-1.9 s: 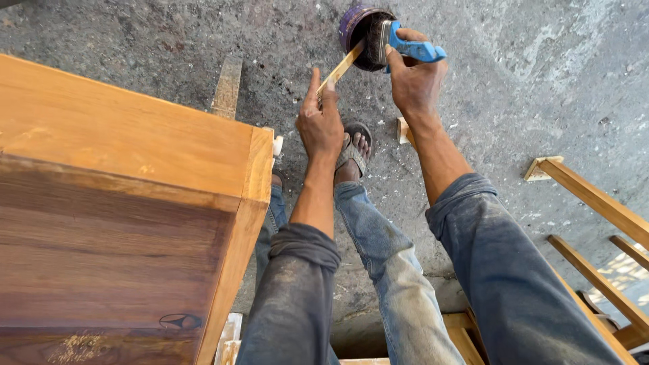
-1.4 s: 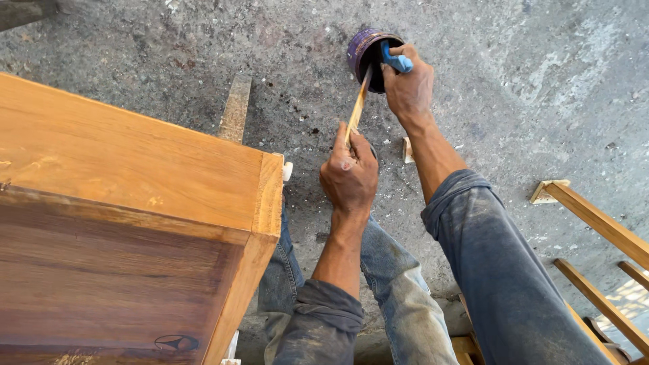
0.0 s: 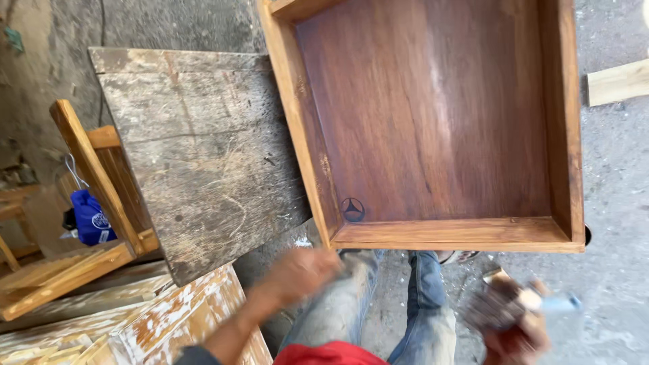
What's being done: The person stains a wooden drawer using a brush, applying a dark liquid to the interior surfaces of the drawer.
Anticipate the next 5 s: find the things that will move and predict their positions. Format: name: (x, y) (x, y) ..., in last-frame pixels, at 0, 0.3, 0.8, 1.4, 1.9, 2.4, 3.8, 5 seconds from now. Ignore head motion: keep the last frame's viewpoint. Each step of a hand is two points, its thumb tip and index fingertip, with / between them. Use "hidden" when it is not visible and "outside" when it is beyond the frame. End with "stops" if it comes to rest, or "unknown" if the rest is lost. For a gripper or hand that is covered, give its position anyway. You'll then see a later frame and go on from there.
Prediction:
blue-handled paintbrush: (519, 303) (364, 176) (347, 173) (350, 199) (311, 14) (304, 3) (318, 32) (314, 33)
left hand: (324, 277)/(328, 279) (115, 92)/(76, 58) (116, 49)/(91, 25) (115, 49)/(95, 33) (124, 61)/(103, 42) (128, 63)/(107, 49) (130, 65)/(110, 48) (123, 61)/(103, 46)
right hand: (525, 314)/(531, 281) (360, 171)/(364, 165) (333, 161)/(337, 161) (340, 189)/(344, 189) (294, 9)/(305, 10) outside (305, 14)/(310, 33) (305, 19)/(302, 26)

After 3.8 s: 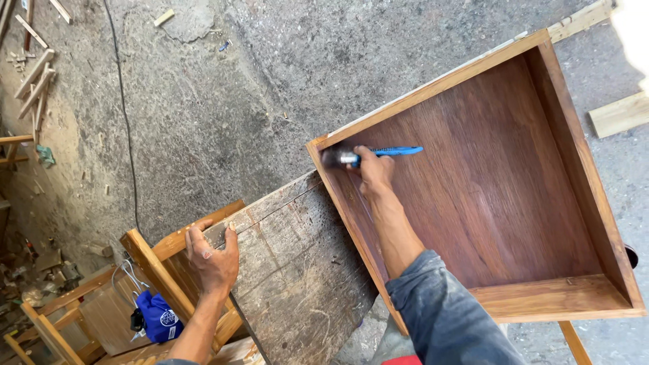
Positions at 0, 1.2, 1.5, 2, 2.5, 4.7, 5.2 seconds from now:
blue-handled paintbrush: (365, 155) (365, 161) (367, 156) (400, 222) (388, 207) (435, 316) (447, 339)
left hand: (227, 229)/(211, 222) (225, 232)/(209, 225) (225, 231)/(209, 224) (229, 232)/(213, 225) (231, 236)/(215, 230) (226, 227)/(210, 235) unknown
right hand: (352, 145)/(357, 155) (355, 152)/(353, 157) (359, 155)/(356, 159) (384, 218)/(389, 227) (377, 206)/(379, 206) (423, 312)/(423, 320) (435, 336)/(438, 326)

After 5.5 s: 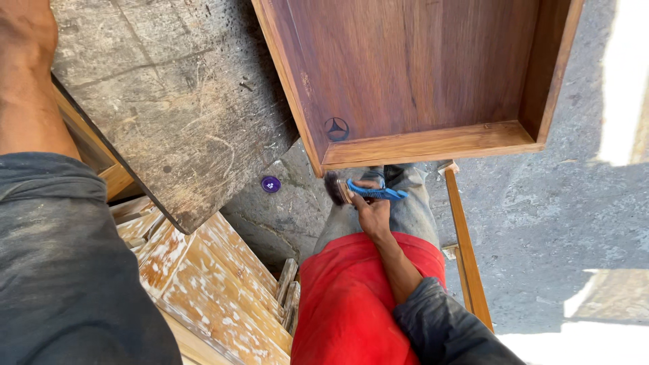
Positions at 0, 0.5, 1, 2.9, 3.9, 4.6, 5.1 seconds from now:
blue-handled paintbrush: (360, 191) (339, 101) (345, 110) (291, 145) (295, 195) (288, 171) (315, 215)
right hand: (350, 188)/(355, 178) (324, 96)/(331, 89) (330, 97)/(332, 100) (286, 140)/(280, 130) (295, 199)/(286, 195) (285, 173)/(280, 173) (308, 210)/(302, 202)

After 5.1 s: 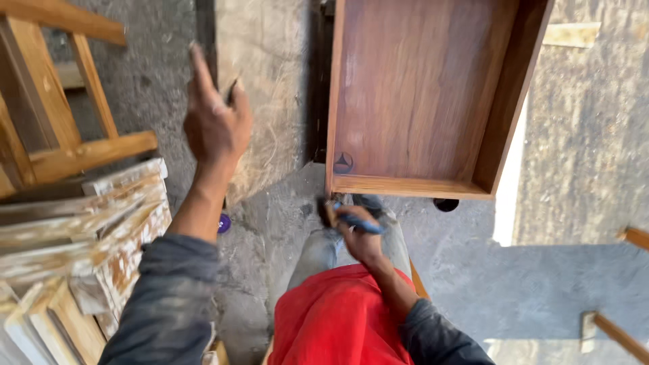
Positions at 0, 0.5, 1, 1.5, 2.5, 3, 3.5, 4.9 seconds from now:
blue-handled paintbrush: (347, 217) (386, 183) (421, 219) (365, 218) (475, 224) (519, 239) (498, 241) (405, 114)
left hand: (235, 73)/(188, 38) (234, 87)/(197, 50) (232, 92)/(204, 55) (222, 85)/(188, 65) (221, 89)/(192, 73) (229, 84)/(189, 75) (231, 84)/(189, 71) (244, 14)/outside
right hand: (339, 213)/(337, 204) (379, 183)/(383, 175) (411, 217)/(410, 215) (355, 212)/(359, 209) (462, 218)/(467, 217) (508, 228)/(517, 231) (495, 230)/(504, 230) (409, 113)/(411, 112)

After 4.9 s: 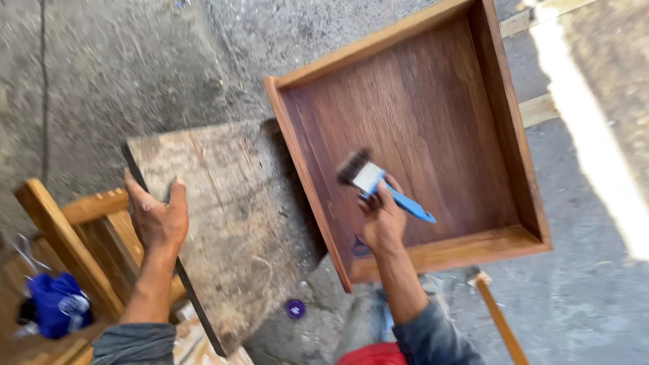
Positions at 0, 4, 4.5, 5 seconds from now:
blue-handled paintbrush: (381, 186) (438, 71) (333, 122) (338, 106)
left hand: (180, 190)/(130, 176) (162, 168)/(112, 163) (170, 170)/(123, 166) (177, 169)/(123, 165)
right hand: (382, 185)/(389, 179) (435, 65)/(440, 65) (330, 114)/(337, 112) (337, 102)/(346, 99)

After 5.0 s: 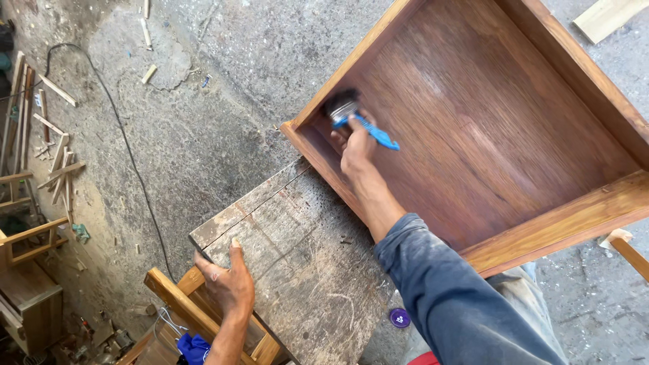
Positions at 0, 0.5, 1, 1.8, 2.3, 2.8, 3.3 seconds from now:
blue-handled paintbrush: (357, 120) (348, 131) (333, 138) (446, 39) (382, 99) (302, 118) (303, 103)
left hand: (233, 243)/(194, 254) (231, 245)/(192, 254) (232, 246)/(197, 252) (230, 243)/(192, 254) (227, 246)/(190, 250) (223, 249)/(189, 252) (222, 252)/(187, 253)
right hand: (353, 117)/(363, 109) (344, 125)/(347, 124) (339, 131)/(341, 126) (444, 38)/(450, 33) (368, 108)/(378, 100) (297, 132)/(287, 123) (300, 112)/(295, 106)

